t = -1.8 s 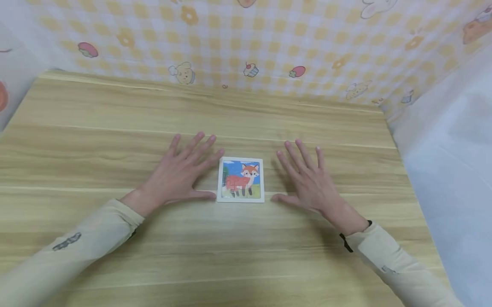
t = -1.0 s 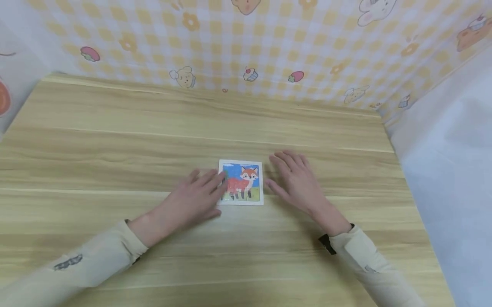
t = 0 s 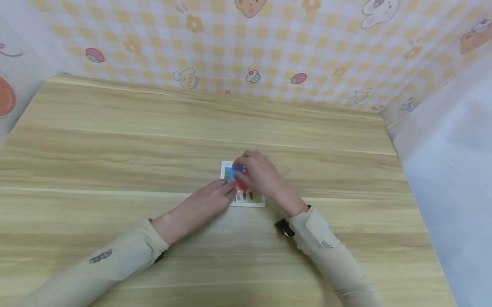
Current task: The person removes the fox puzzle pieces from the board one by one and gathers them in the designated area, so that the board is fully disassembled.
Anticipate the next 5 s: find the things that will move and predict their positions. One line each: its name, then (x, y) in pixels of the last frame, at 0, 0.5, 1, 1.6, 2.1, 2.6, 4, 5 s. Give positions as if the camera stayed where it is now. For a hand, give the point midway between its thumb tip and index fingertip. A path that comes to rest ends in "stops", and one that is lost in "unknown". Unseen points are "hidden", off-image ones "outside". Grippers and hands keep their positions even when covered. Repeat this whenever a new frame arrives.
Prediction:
puzzle piece with sky and green tree: (230, 172) (230, 172) (230, 172) (231, 171) (231, 170) (256, 152) (269, 168) (269, 167)
right hand: (231, 171) (232, 171) (233, 169) (233, 168) (231, 167) (258, 150) (271, 164) (268, 157)

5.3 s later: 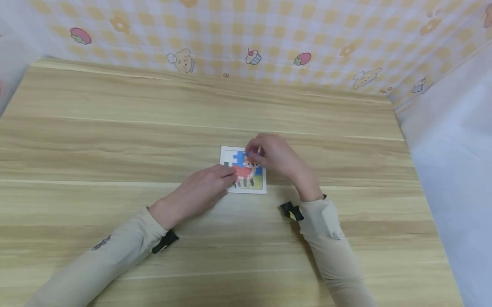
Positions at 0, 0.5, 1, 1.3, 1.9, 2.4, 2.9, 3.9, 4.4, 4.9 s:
right hand: (245, 156) (234, 160) (237, 161) (239, 159) (238, 160) (237, 161) (237, 159) (240, 158) (243, 158) (247, 156)

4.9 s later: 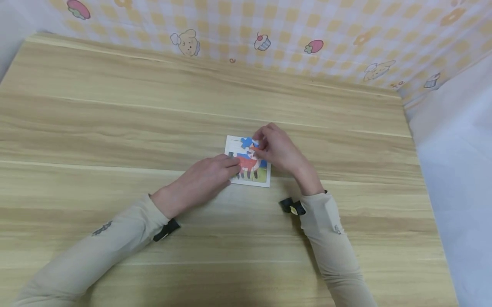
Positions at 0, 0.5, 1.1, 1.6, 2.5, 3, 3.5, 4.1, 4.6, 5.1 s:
puzzle piece with sky and fox ear: (249, 143) (245, 151) (245, 153) (281, 143) (301, 152) stops
right hand: (252, 147) (252, 151) (254, 153) (289, 144) (303, 153) (303, 153) (303, 153) (305, 145) (269, 152) (257, 157)

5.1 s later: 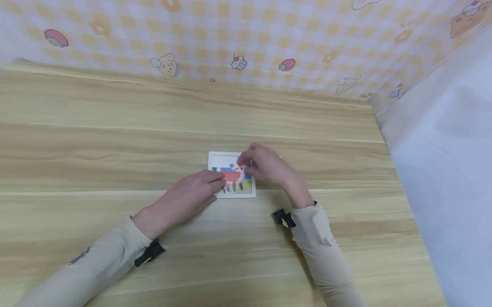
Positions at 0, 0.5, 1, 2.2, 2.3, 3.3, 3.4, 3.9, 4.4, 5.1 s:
puzzle piece with fox face: (245, 163) (246, 162) (245, 163) (245, 163) (245, 163) (258, 156) (262, 156) (271, 153) (278, 154) (286, 157)
right hand: (238, 168) (240, 167) (241, 165) (245, 163) (245, 163) (259, 157) (263, 156) (272, 155) (280, 155) (290, 157)

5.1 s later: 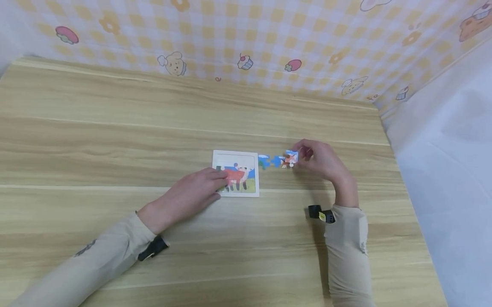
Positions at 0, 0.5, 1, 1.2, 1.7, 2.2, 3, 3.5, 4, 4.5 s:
left hand: (221, 191) (221, 191) (221, 192) (221, 192) (222, 190) (221, 190) (217, 179) (212, 174) unknown

